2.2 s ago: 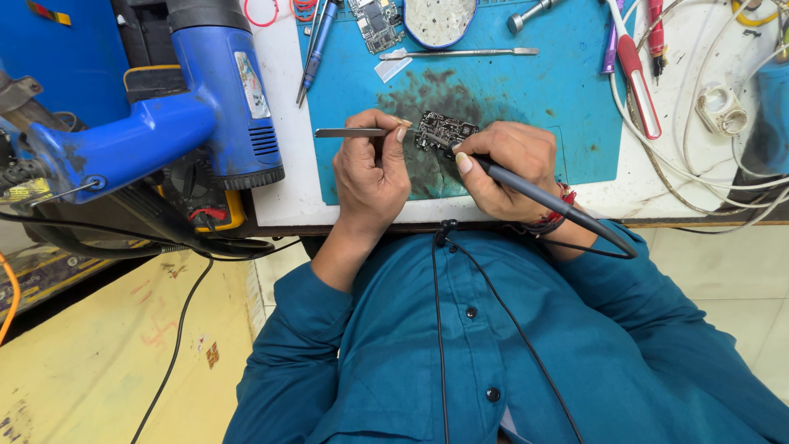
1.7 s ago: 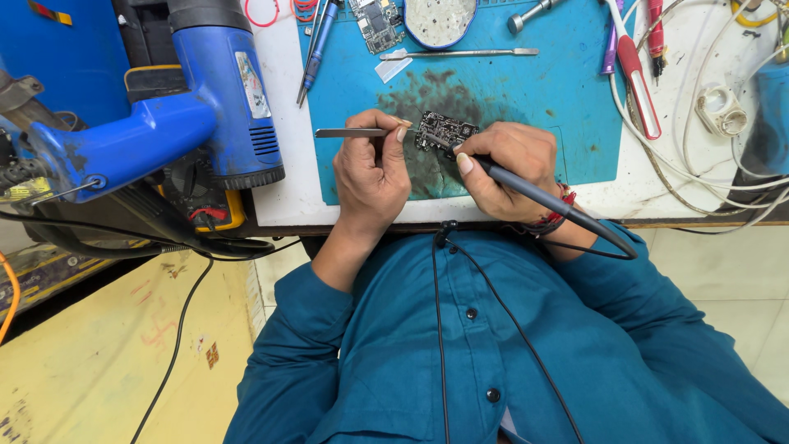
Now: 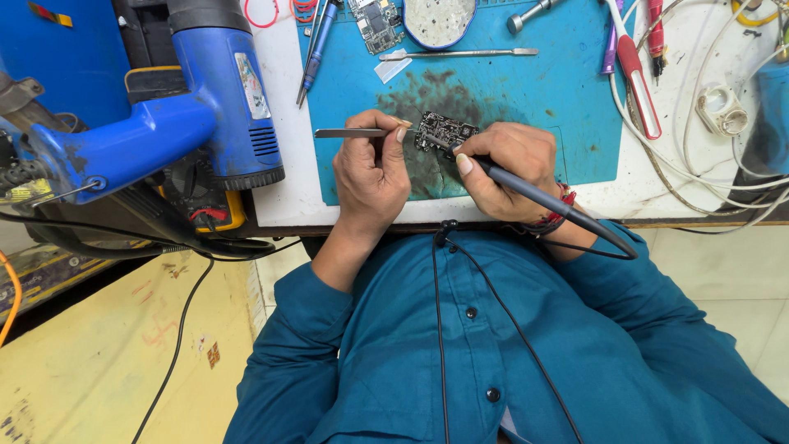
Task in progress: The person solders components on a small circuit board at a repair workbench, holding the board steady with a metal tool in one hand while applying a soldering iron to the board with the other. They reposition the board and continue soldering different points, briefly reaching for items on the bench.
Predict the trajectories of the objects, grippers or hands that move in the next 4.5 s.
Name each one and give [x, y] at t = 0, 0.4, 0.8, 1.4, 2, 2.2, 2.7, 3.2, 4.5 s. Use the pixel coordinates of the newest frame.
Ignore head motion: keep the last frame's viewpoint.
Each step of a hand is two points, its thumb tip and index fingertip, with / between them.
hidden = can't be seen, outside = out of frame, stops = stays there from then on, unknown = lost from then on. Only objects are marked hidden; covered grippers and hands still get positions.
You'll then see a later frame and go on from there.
metal tweezers: [364, 132] [365, 135] [368, 135] [372, 133] [373, 132] [374, 132] [376, 133] [381, 139] [396, 169]
grey soldering iron: [515, 183] [517, 185] [519, 186] [524, 184] [527, 183] [528, 183] [530, 183] [535, 189] [553, 222]
left hand: [402, 127]/[392, 123] [404, 128]/[392, 124] [405, 130]/[395, 125] [410, 129]/[398, 123] [411, 128]/[401, 122] [412, 127]/[401, 122] [415, 129]/[404, 123] [419, 134]/[408, 128] [431, 163]/[420, 158]
right hand: [460, 154]/[467, 153] [462, 158]/[468, 154] [464, 159]/[471, 156] [470, 157]/[475, 155] [472, 157]/[479, 154] [472, 157]/[480, 154] [476, 158]/[483, 155] [481, 162]/[489, 160] [496, 189]/[501, 190]

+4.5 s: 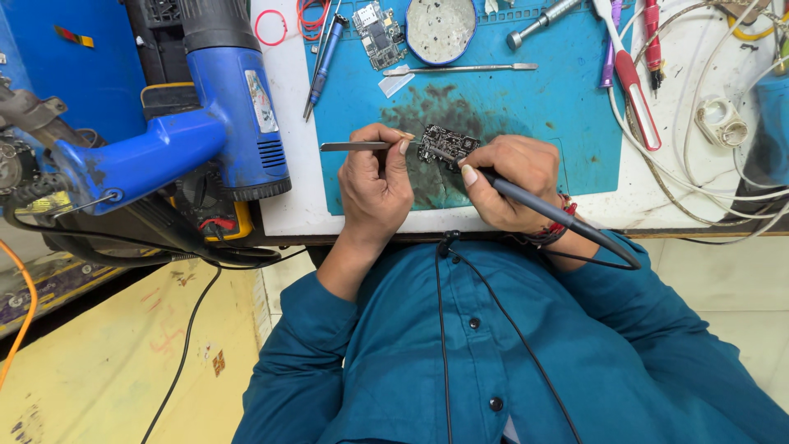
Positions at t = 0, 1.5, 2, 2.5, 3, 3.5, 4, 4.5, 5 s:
metal tweezers: [369, 146] [360, 91] stops
grey soldering iron: [523, 196] [523, 127] [514, 127] [512, 127] stops
left hand: [404, 141]/[392, 135] [398, 84]/[388, 78] [399, 84]/[389, 77] [399, 84]/[389, 77] [399, 80]/[389, 73] stops
right hand: [466, 164]/[471, 164] [460, 99]/[468, 104] [452, 99]/[460, 100] [453, 99]/[459, 99] stops

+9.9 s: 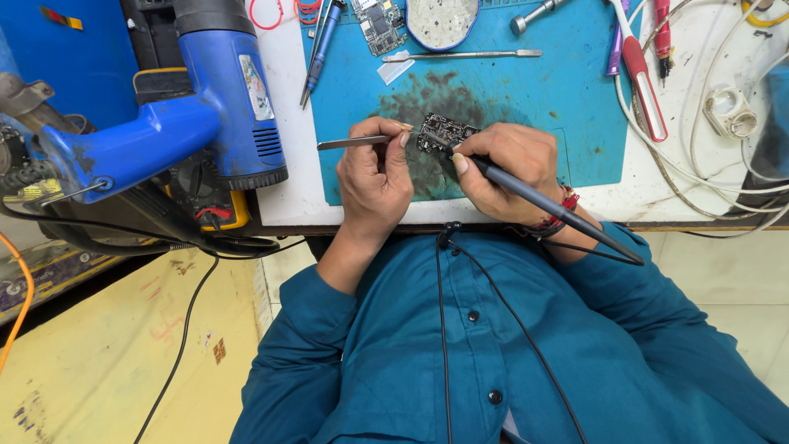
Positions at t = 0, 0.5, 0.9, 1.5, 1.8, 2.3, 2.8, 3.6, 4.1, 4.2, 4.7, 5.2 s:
small black circuit board: [449, 137] [449, 137] [449, 137] [449, 137] [449, 137] [444, 136] [455, 130] [427, 122] stops
metal tweezers: [366, 141] [368, 141] [368, 140] [368, 140] [368, 140] [367, 139] [347, 144] [351, 146] [381, 146] stops
grey soldering iron: [515, 185] [515, 187] [516, 186] [516, 186] [516, 186] [484, 168] [484, 165] [471, 171] [528, 185] [531, 187] [534, 200] [531, 201]
left hand: [405, 134]/[393, 128] [405, 134]/[395, 128] [406, 134]/[396, 128] [405, 133]/[395, 127] [405, 133]/[395, 127] [404, 132]/[394, 126] [386, 134]/[376, 128] [391, 138]/[379, 131] [419, 140]/[411, 133] stops
right hand: [459, 157]/[466, 152] [460, 158]/[466, 152] [459, 158]/[465, 153] [459, 158]/[466, 153] [460, 158]/[466, 152] [447, 156]/[456, 124] [443, 163]/[469, 120] [453, 150]/[448, 126] [476, 148]/[493, 125] [484, 153]/[494, 140] [477, 164]/[484, 163] [472, 164]/[480, 162]

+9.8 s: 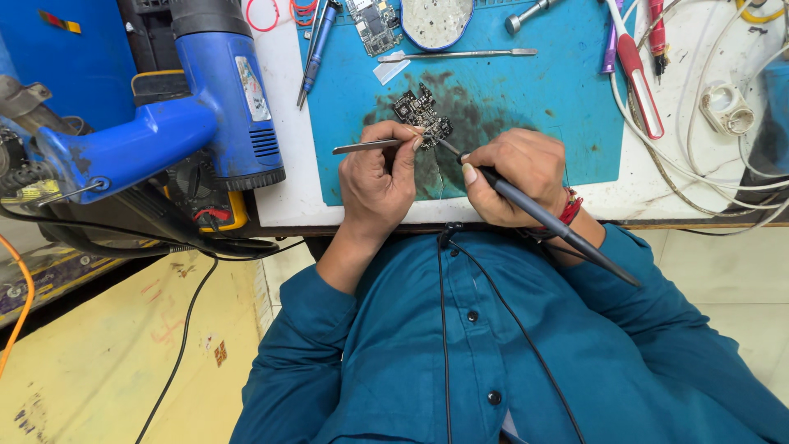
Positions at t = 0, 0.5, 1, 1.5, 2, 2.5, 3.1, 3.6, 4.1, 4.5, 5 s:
metal tweezers: [381, 144] [381, 144] [382, 143] [382, 143] [382, 143] [382, 143] [381, 142] [381, 142] [356, 148] [355, 176] [369, 132]
grey soldering iron: [528, 203] [526, 203] [528, 204] [528, 203] [528, 203] [528, 202] [530, 202] [529, 202] [476, 162] [461, 160] [553, 167]
left hand: [417, 137]/[407, 133] [417, 138]/[407, 132] [417, 137]/[409, 132] [417, 136]/[409, 132] [418, 138]/[410, 132] [417, 137]/[409, 131] [418, 137]/[409, 131] [418, 137]/[410, 131] [396, 138]/[383, 130] [388, 164]/[377, 149] [410, 128]/[405, 121]
right hand: [468, 165]/[474, 162] [470, 164]/[475, 163] [470, 166]/[476, 163] [470, 164]/[476, 161] [471, 163]/[476, 162] [470, 164]/[474, 161] [471, 164]/[477, 161] [473, 165]/[477, 162] [435, 158]/[454, 117] [430, 151]/[438, 109] [493, 138]/[500, 121]

